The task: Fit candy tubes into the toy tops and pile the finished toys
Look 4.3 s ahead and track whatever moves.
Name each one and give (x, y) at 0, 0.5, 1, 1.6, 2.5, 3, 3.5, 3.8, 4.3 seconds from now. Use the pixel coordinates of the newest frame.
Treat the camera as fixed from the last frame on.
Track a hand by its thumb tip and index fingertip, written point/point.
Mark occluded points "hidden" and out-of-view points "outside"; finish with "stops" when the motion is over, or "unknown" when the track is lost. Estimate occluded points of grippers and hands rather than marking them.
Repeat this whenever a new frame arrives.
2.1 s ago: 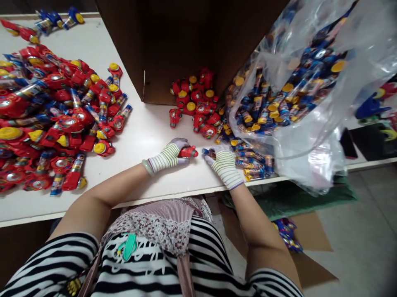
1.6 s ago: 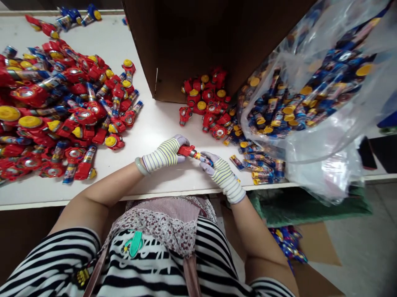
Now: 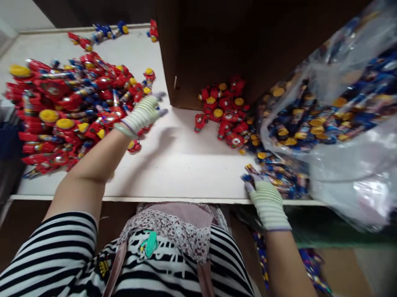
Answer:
red toy top with yellow cap: (200, 122) (196, 136) (191, 153) (193, 160) (189, 154) (62, 69) hidden hidden hidden
blue candy tube: (248, 179) (232, 174) (210, 165) (205, 178) (199, 171) (73, 57) hidden hidden hidden
red toy top with yellow cap: hidden hidden hidden hidden hidden hidden hidden (222, 123) (201, 150)
blue candy tube: hidden (252, 171) (252, 171) (252, 171) (252, 171) (252, 171) (255, 173) (250, 171) (213, 163)
right hand: (248, 182)/(250, 174) (229, 174)/(230, 169) (207, 167)/(206, 159) (202, 169)/(197, 174) (195, 171)/(195, 176) (222, 167)/(217, 157) (255, 176)/(255, 170) (247, 174)/(251, 169) (212, 165)/(211, 159)

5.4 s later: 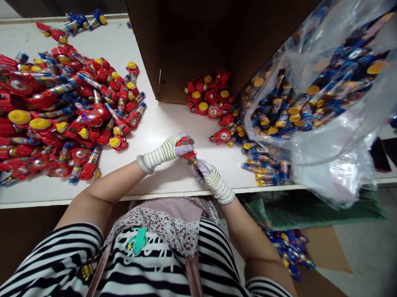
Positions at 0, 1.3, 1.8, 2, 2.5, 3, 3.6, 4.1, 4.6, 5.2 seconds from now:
red toy top with yellow cap: (221, 137) (221, 137) (203, 139) (196, 141) (186, 143) (190, 145) (184, 145) (157, 130) hidden hidden
blue candy tube: hidden (253, 168) (234, 165) (223, 159) (207, 158) (203, 164) (194, 168) (172, 152) hidden hidden
left hand: (196, 148)/(193, 145) (168, 109)/(166, 100) (212, 144)/(209, 132) (203, 137)/(201, 133) (194, 136)/(191, 135) (198, 142)/(194, 138) (193, 144)/(189, 140) (161, 124)/(163, 120) (156, 103)/(157, 92) unknown
right hand: (196, 162)/(191, 168) (255, 168)/(255, 162) (231, 164)/(235, 157) (222, 159)/(223, 152) (201, 158)/(201, 150) (200, 158)/(194, 164) (195, 158)/(189, 164) (184, 154)/(176, 156) (238, 162)/(234, 158) (239, 165)/(241, 157)

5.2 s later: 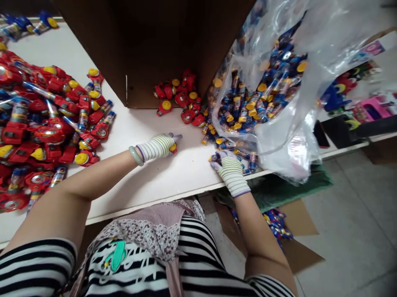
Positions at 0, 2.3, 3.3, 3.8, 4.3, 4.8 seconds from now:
blue candy tube: (216, 158) hidden outside stops
red toy top with yellow cap: hidden hidden (156, 143) (162, 154) (158, 158) (158, 153)
blue candy tube: hidden (184, 180) (196, 165) (172, 163) (178, 164) (173, 164)
right hand: (213, 160)/(214, 152) (189, 181)/(187, 177) (195, 167)/(195, 163) (172, 163)/(172, 155) (175, 167)/(176, 160) (167, 167)/(168, 168)

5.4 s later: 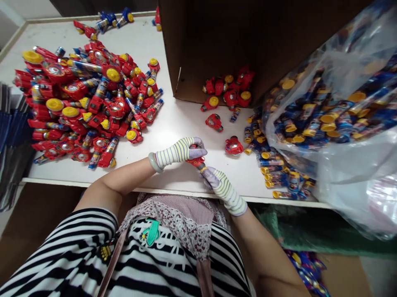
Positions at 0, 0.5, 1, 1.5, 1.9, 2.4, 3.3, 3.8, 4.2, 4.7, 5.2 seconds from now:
red toy top with yellow cap: (196, 157) (17, 38) hidden hidden hidden hidden hidden hidden hidden hidden hidden
blue candy tube: (207, 177) (23, 19) hidden hidden hidden hidden hidden hidden hidden hidden hidden
red toy top with yellow cap: (234, 147) (234, 147) (234, 147) (217, 154) (207, 149) (200, 149) (197, 151) (144, 106) hidden hidden hidden
blue candy tube: hidden hidden hidden (263, 161) (235, 165) (220, 164) (207, 167) (169, 106) hidden hidden hidden
red toy top with yellow cap: (214, 123) (214, 123) (214, 123) (214, 123) (214, 123) (214, 123) (214, 123) (214, 123) (214, 123) (216, 125) (197, 147)
blue candy tube: hidden hidden hidden hidden hidden (242, 153) (242, 153) (242, 153) (242, 153) (242, 154) (216, 159)
left hand: (206, 152)/(202, 153) (46, 29)/(42, 32) unknown

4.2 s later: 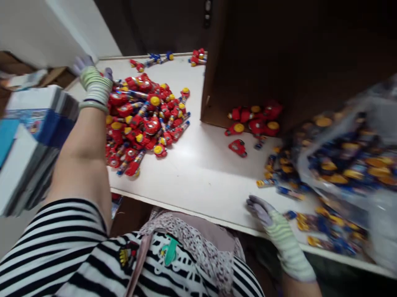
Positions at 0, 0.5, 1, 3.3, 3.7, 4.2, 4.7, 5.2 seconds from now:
red toy top with yellow cap: (238, 148) (240, 151) (222, 172) (107, 71) hidden hidden hidden hidden
blue candy tube: (266, 183) (268, 186) (241, 187) hidden hidden hidden hidden hidden
red toy top with yellow cap: (236, 130) (236, 130) (236, 130) (236, 130) (236, 130) (229, 148) (216, 158) (220, 165)
blue candy tube: hidden hidden hidden hidden hidden (271, 180) (226, 177) (225, 185)
left hand: (124, 66)/(110, 66) (245, 161)/(246, 149) (226, 179)/(227, 169) (123, 68)/(116, 69) (204, 122)/(208, 116) (231, 155)/(234, 145) (222, 154)/(218, 148) (230, 165)/(224, 154)
right hand: (257, 205)/(251, 200) (269, 190)/(263, 182) (236, 188)/(234, 179) (261, 189)/(248, 177) (278, 190)/(275, 183) (266, 182)/(265, 175) (223, 179)/(224, 170) (226, 177)/(217, 183)

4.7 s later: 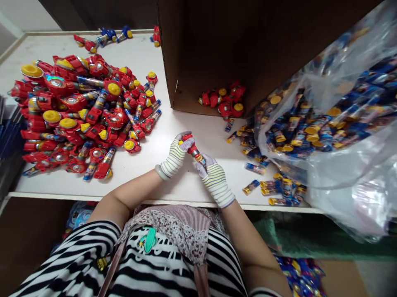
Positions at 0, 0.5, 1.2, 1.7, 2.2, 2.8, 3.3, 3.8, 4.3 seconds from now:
red toy top with yellow cap: (189, 144) (192, 150) (196, 147) (194, 147) (185, 147) (186, 153) (185, 157) (187, 154) (188, 157)
blue candy tube: (200, 161) (199, 168) (202, 166) (201, 165) (196, 171) (198, 169) (195, 175) (198, 174) (199, 179)
left hand: (193, 139)/(190, 134) (201, 148)/(195, 139) (203, 146)/(198, 137) (202, 144)/(197, 136) (194, 150)/(192, 141) (194, 155)/(191, 151) (191, 163)/(190, 154) (195, 159)/(192, 153) (195, 162)/(193, 154)
right hand: (198, 162)/(199, 155) (199, 161)/(192, 168) (198, 161)/(196, 166) (197, 162)/(198, 167) (192, 164)/(192, 168) (193, 166)/(195, 166) (194, 166)/(190, 176) (194, 171)/(196, 175) (198, 171)/(195, 179)

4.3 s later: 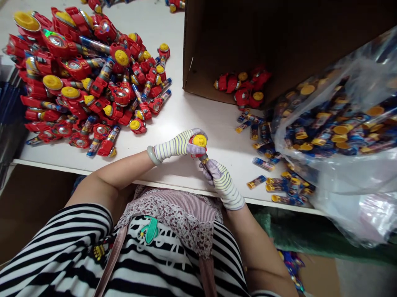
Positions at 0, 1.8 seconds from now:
left hand: (206, 150)/(203, 141) (243, 79)/(236, 73)
right hand: (207, 159)/(202, 167) (257, 59)/(265, 54)

